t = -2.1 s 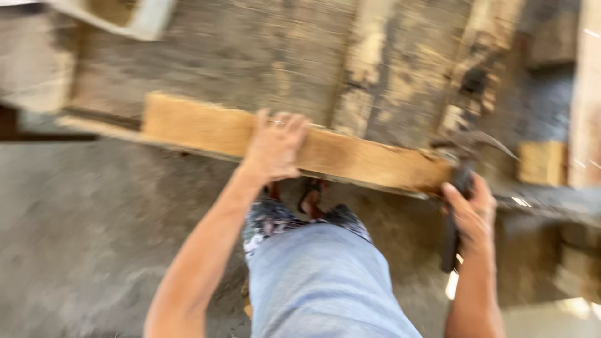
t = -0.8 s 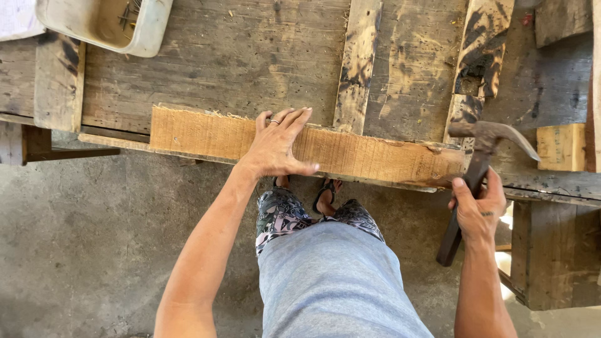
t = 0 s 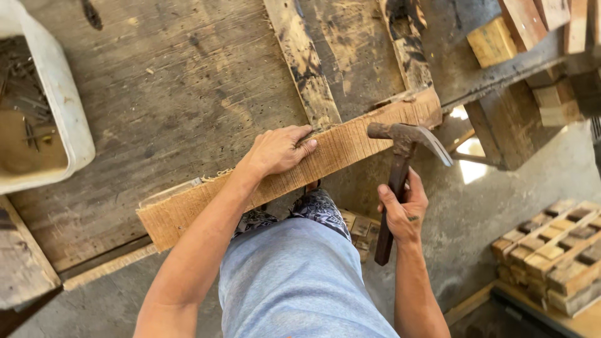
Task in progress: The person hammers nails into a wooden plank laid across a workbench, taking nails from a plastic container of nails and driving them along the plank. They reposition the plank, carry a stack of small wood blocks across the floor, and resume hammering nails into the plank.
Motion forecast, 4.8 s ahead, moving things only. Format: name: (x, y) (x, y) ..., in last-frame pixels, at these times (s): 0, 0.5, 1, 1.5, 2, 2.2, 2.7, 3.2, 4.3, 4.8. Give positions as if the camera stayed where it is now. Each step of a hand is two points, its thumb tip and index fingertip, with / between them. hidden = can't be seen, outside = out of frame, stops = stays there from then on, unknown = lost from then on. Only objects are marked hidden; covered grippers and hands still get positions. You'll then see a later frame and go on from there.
claw hammer: (399, 171) (372, 144) (340, 113) (340, 123) (349, 127) (370, 154) (377, 179) (371, 170) (360, 186) (358, 186)
rough-sawn wooden plank: (299, 161) (305, 164) (314, 160) stops
steel nail: hidden hidden hidden hidden hidden hidden hidden hidden outside (311, 161)
left hand: (314, 144)/(308, 129) (316, 152)/(300, 129) (314, 147)/(299, 140) (314, 140)/(293, 136) (320, 139)/(300, 136) (316, 135)/(303, 137) (317, 135)/(310, 122) (55, 114)/(31, 113) outside (309, 168)/(314, 139)
right hand: (381, 186)/(397, 164) (360, 159)/(373, 129) (336, 131)/(339, 104) (338, 139)/(342, 107) (342, 143)/(353, 111) (357, 170)/(380, 139) (363, 197)/(385, 172) (361, 188)/(381, 161) (348, 199)/(370, 175) (345, 198)/(368, 174)

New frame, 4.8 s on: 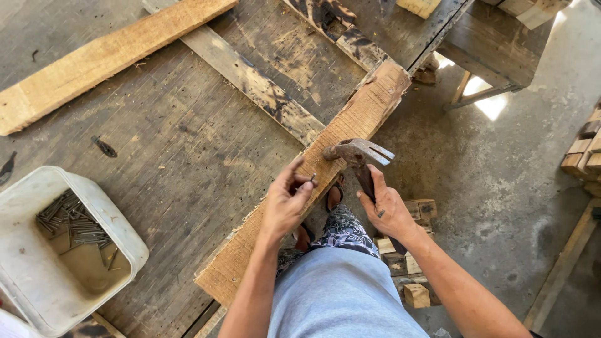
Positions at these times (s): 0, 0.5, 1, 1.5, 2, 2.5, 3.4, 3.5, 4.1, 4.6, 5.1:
claw hammer: (365, 178) (363, 180) (364, 184) (394, 202) (416, 216) (374, 188) (541, 262) (524, 254) (529, 219) (503, 231) (572, 209)
steel nail: (313, 178) (319, 171) (321, 172) (327, 172) stops
left hand: (313, 185)/(305, 159) (322, 173)/(320, 167) (319, 176)/(321, 170) (326, 176)/(327, 168) (327, 179)/(326, 172) (324, 177)/(326, 170) (304, 170)/(293, 156) (305, 171)/(293, 156) (306, 169)/(295, 155) (307, 169)/(292, 154) (304, 170)/(290, 153)
right hand: (361, 195)/(368, 164) (358, 197)/(366, 167) (358, 198)/(366, 170) (381, 214)/(386, 184) (388, 220)/(396, 202) (369, 201)/(376, 175) (468, 233)/(466, 229) (426, 218)/(425, 215) (488, 232)/(508, 212) (511, 227)/(506, 225) (507, 210)/(523, 197)

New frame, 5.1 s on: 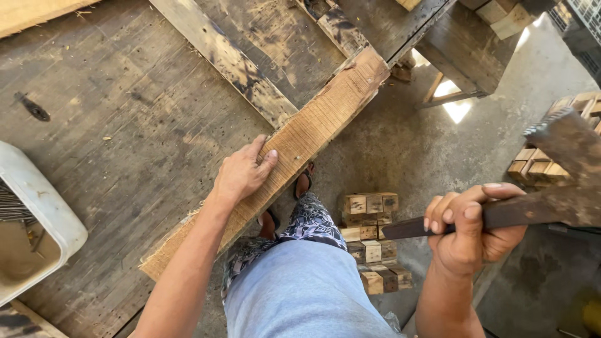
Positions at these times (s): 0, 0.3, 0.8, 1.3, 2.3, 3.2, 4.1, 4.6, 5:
claw hammer: (531, 208) (494, 187) (434, 194) (485, 224) (342, 200) (359, 200) (396, 181) (346, 188) (503, 244)
left hand: (275, 153)/(263, 135) (276, 154)/(264, 135) (279, 154)/(267, 132) (281, 147)/(272, 130) (284, 148)/(275, 130) (280, 141)/(276, 130) (275, 138)/(273, 127) (275, 137)/(275, 124) (275, 142)/(273, 131)
right hand: (472, 206)/(487, 195) (440, 197)/(453, 182) (402, 208)/(412, 194) (425, 229)/(439, 204) (334, 206)/(336, 190) (349, 213)/(355, 212) (374, 200)/(380, 199) (334, 202)/(340, 197) (510, 258)/(513, 242)

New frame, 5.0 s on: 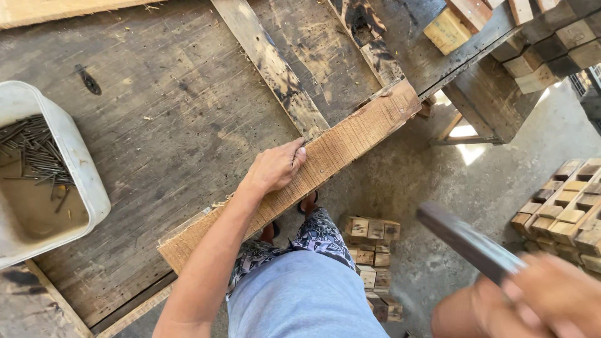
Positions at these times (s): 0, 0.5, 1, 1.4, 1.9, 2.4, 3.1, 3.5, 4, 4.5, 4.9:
claw hammer: (526, 282) (363, 208) (350, 206) (461, 219) (353, 197) (365, 171) (367, 166) (368, 157) (369, 157) (373, 156) (376, 156)
small bunch of steel nails: hidden hidden hidden hidden hidden hidden hidden (54, 180) (35, 180) (11, 180) (19, 185)
left hand: (303, 151)/(301, 140) (304, 150)/(299, 134) (304, 198)/(285, 149) (303, 197)/(285, 146) (306, 200)/(288, 148) (252, 170)/(229, 134) (93, 186)/(70, 193) (69, 175)/(58, 167) (22, 163)/(28, 152) (1, 166)/(7, 159) outside/(18, 161)
right hand: (531, 296)/(536, 281) (350, 223)/(357, 220) (341, 214)/(347, 209) (411, 215)/(425, 202) (344, 212)/(351, 202) (354, 183)/(362, 179) (352, 179)/(360, 175) (353, 174)/(358, 173) stops

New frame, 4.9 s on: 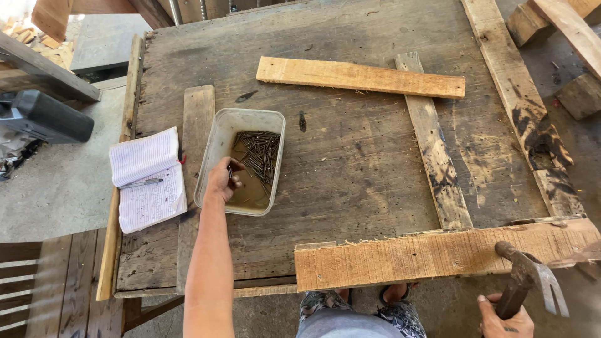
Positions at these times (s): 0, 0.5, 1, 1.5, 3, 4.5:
claw hammer: (516, 291) (517, 295) (510, 306) (502, 297) (509, 280) outside
steel nail: hidden hidden (347, 224) (439, 239) stops
small bunch of steel nails: (230, 172) (274, 194) (334, 224) (416, 241) (412, 239) hidden
left hand: (231, 154)/(238, 157) (254, 172)/(239, 172) (351, 227)/(352, 218) (431, 244)/(429, 236) (423, 236)/(426, 225) (400, 230)/(392, 236)
right hand: (482, 298)/(487, 303) (484, 300)/(491, 304) (482, 306)/(489, 310) (477, 303)/(484, 305) (495, 300)/(501, 289) (567, 312)/(575, 308)

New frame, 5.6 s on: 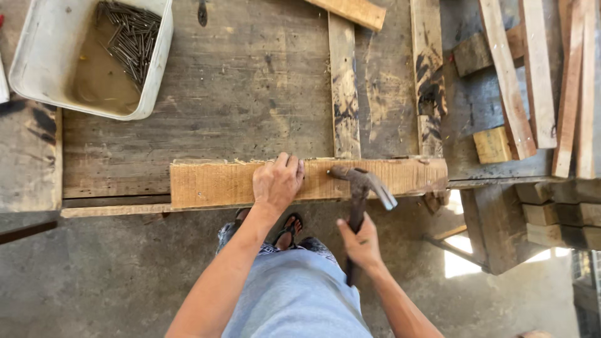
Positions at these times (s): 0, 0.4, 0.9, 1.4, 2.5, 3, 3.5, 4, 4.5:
claw hammer: (357, 208) (528, 281) (361, 201) (349, 211) (365, 228) (377, 246) (422, 233) (435, 230) (470, 210)
small bunch of steel nails: hidden hidden hidden hidden (297, 176) (327, 179) (370, 160) (387, 160) (388, 161)
left hand: (300, 162)/(292, 169) (300, 161)/(292, 167) (303, 159)/(294, 165) (303, 163)/(294, 169) (298, 173)/(303, 163) (329, 173)/(330, 165) (377, 163)/(373, 165) (393, 165)/(389, 161) (391, 165)/(390, 162)
right hand: (343, 218)/(352, 221) (478, 260)/(479, 256) (350, 223)/(357, 224) (337, 220)/(344, 215) (349, 232)/(356, 239) (368, 253)/(372, 242) (406, 244)/(410, 248) (418, 241)/(421, 243) (454, 224)/(453, 212)

